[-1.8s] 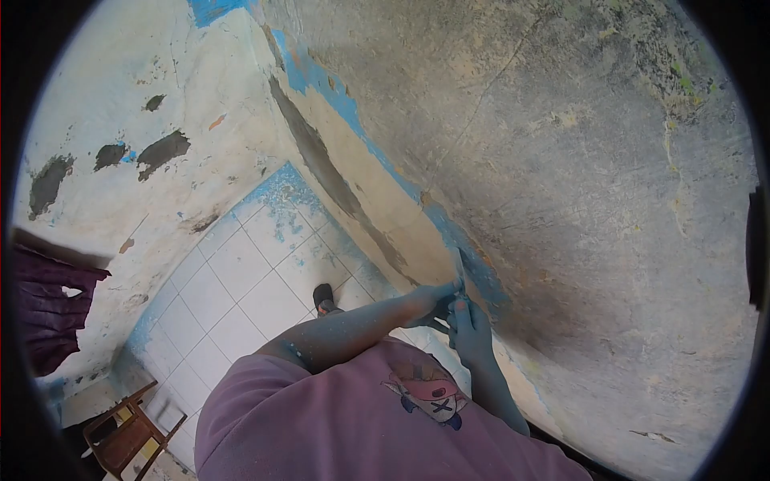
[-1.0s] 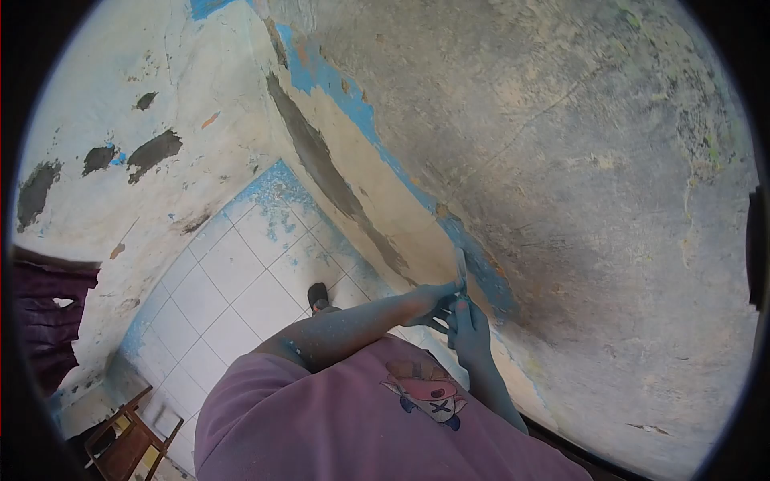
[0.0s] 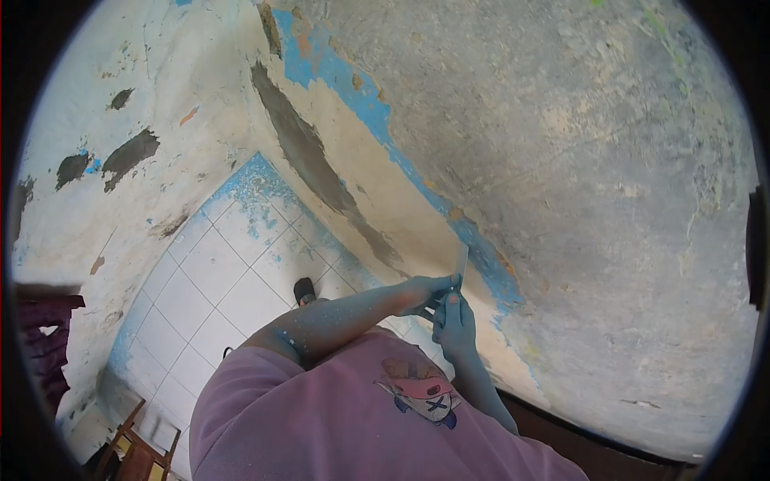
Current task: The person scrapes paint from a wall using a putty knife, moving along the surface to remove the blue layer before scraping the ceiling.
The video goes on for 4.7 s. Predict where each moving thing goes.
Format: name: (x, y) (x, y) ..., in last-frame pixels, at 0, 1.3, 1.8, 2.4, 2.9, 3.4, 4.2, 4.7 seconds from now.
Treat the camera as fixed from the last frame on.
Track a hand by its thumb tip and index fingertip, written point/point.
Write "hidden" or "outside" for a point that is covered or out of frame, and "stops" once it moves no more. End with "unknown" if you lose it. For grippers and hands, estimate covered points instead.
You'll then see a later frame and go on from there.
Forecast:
metal putty knife: (458, 279) (472, 310) (488, 297) (470, 279) (472, 283) (469, 274) (460, 272) (470, 280)
left hand: (455, 275)/(460, 297) (469, 303)/(465, 297) (480, 291)/(490, 302) (465, 271)/(473, 288) (468, 273)/(476, 288) (463, 263)/(472, 284) (457, 264)/(468, 284) (464, 267)/(471, 291)
right hand: (453, 294)/(442, 305) (480, 333)/(470, 329) (496, 314)/(483, 323) (473, 297)/(457, 304) (474, 301)/(463, 302) (472, 297)/(458, 293) (459, 292)/(452, 293) (470, 298)/(458, 300)

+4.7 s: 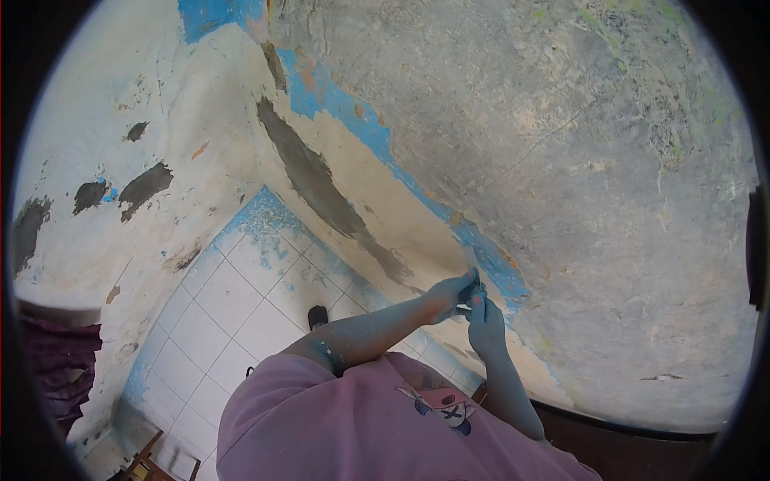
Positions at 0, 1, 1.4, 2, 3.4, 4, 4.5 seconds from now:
metal putty knife: (476, 279) (469, 270) (467, 267) (466, 273) (460, 270) (451, 255) (454, 255)
left hand: (470, 267)/(479, 289) (463, 258)/(473, 278) (458, 255)/(469, 275) (464, 264)/(471, 285) (452, 264)/(466, 274) (444, 247)/(456, 264) (448, 246)/(460, 261)
right hand: (478, 295)/(468, 299) (473, 287)/(464, 299) (467, 287)/(460, 297) (467, 290)/(459, 298) (467, 297)/(456, 296) (452, 281)/(446, 279) (457, 280)/(451, 283)

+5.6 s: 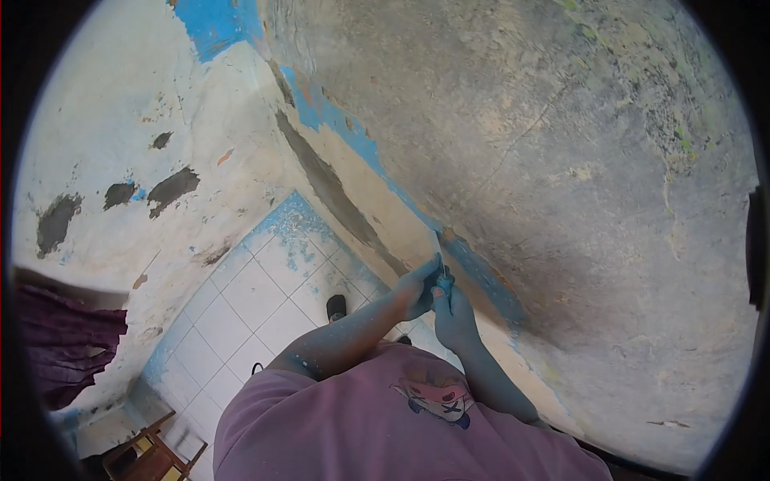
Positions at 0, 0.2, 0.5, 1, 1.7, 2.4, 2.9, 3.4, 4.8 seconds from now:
metal putty knife: (442, 265) (449, 268) (446, 266) (448, 270) (446, 268) (442, 265) (448, 272) (444, 280) (406, 227)
left hand: (437, 256)/(447, 274) (442, 258)/(451, 278) (437, 256)/(447, 272) (443, 259)/(452, 276) (440, 257)/(450, 277) (435, 253)/(445, 271) (440, 258)/(449, 282) (440, 264)/(445, 286) (364, 220)/(376, 228)
right hand: (439, 291)/(438, 291) (447, 292)/(445, 295) (442, 294)/(440, 293) (442, 295)/(443, 293) (439, 291)/(437, 293) (435, 288)/(432, 292) (440, 299)/(439, 299) (433, 298)/(431, 301) (411, 229)/(404, 220)

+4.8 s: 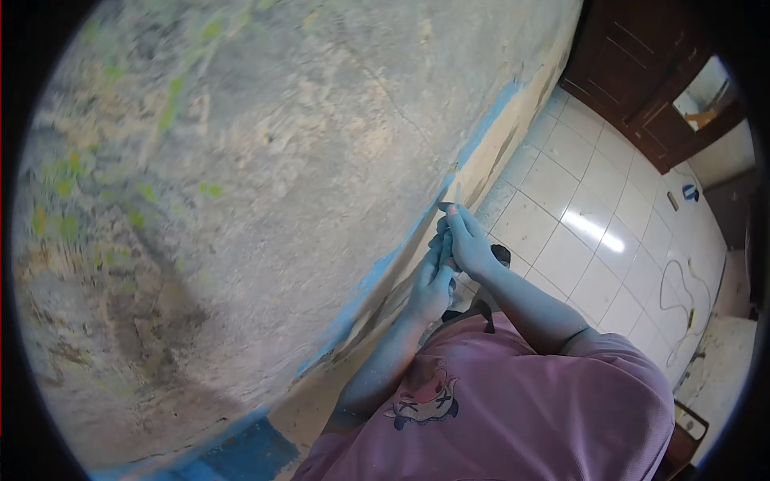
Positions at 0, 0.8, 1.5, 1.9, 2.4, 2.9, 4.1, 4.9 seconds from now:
metal putty knife: (448, 214) (456, 198) (457, 199) (456, 195) (446, 210) (463, 185) (511, 119) (548, 159)
left hand: (452, 259)/(452, 244) (469, 248)/(467, 235) (469, 249)/(466, 235) (472, 245)/(468, 228) (462, 259)/(463, 246) (473, 228)/(474, 213) (522, 148)/(532, 156) (559, 179)/(577, 188)
right hand: (451, 209)/(438, 217) (457, 207)/(459, 186) (461, 209)/(461, 185) (461, 204)/(465, 177) (457, 216)/(462, 187) (467, 192)/(475, 167) (532, 121)/(515, 99) (542, 152)/(545, 167)

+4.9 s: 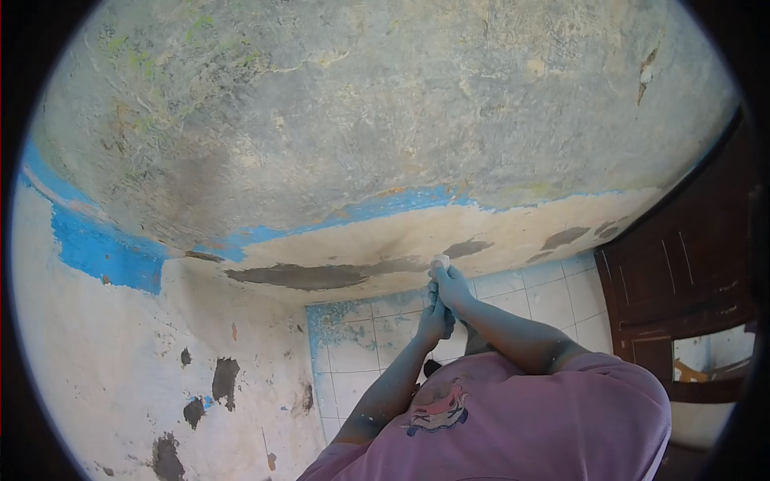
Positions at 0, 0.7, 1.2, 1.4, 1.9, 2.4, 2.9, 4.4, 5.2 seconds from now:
metal putty knife: (442, 272) (425, 218) (416, 211) (421, 220) (405, 250) (388, 241) (368, 229) (351, 237) (353, 237)
left hand: (440, 295)/(451, 314) (430, 246)/(444, 262) (420, 237)/(435, 250) (425, 245)/(439, 257) (406, 262)/(432, 266) (381, 242)/(397, 252) (355, 232)/(373, 227) (341, 234)/(356, 234) (343, 235)/(365, 237)
right hand: (437, 261)/(432, 275) (421, 207)/(416, 220) (411, 200)/(408, 214) (417, 212)/(416, 228) (415, 265)/(412, 261) (395, 237)/(397, 240) (383, 236)/(381, 244) (360, 247)/(365, 256) (359, 247)/(364, 254)

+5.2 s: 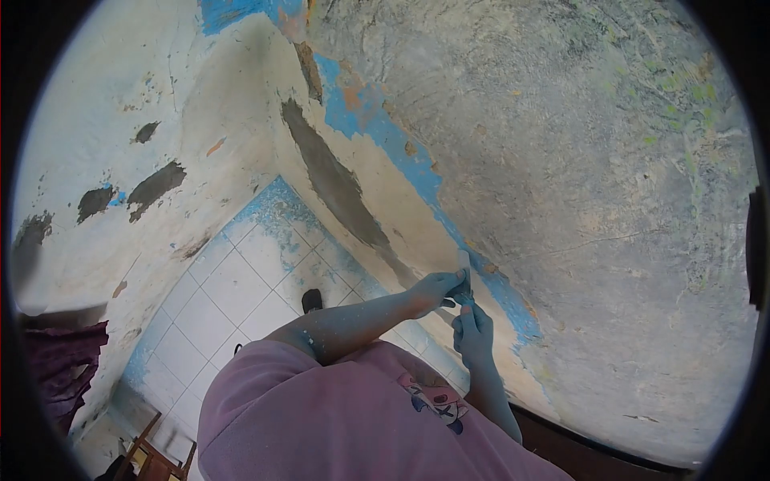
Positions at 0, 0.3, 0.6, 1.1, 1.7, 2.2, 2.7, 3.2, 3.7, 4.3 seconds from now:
metal putty knife: (466, 284) (466, 284) (464, 281) (466, 280) (456, 265) (458, 266) (457, 272) (444, 255) (447, 269) (454, 267)
left hand: (461, 270)/(467, 290) (460, 269)/(466, 288) (458, 268)/(464, 285) (459, 266)/(467, 282) (448, 251)/(458, 267) (449, 252)/(458, 269) (452, 259)/(460, 275) (437, 243)/(447, 261) (442, 250)/(448, 265) (448, 252)/(455, 266)
right hand: (467, 305)/(455, 304) (467, 303)/(456, 306) (464, 302)/(452, 306) (469, 300)/(456, 304) (459, 287)/(447, 287) (460, 289)/(447, 290) (461, 294)/(449, 295) (446, 278)/(434, 281) (447, 286)/(433, 287) (457, 288)/(442, 291)

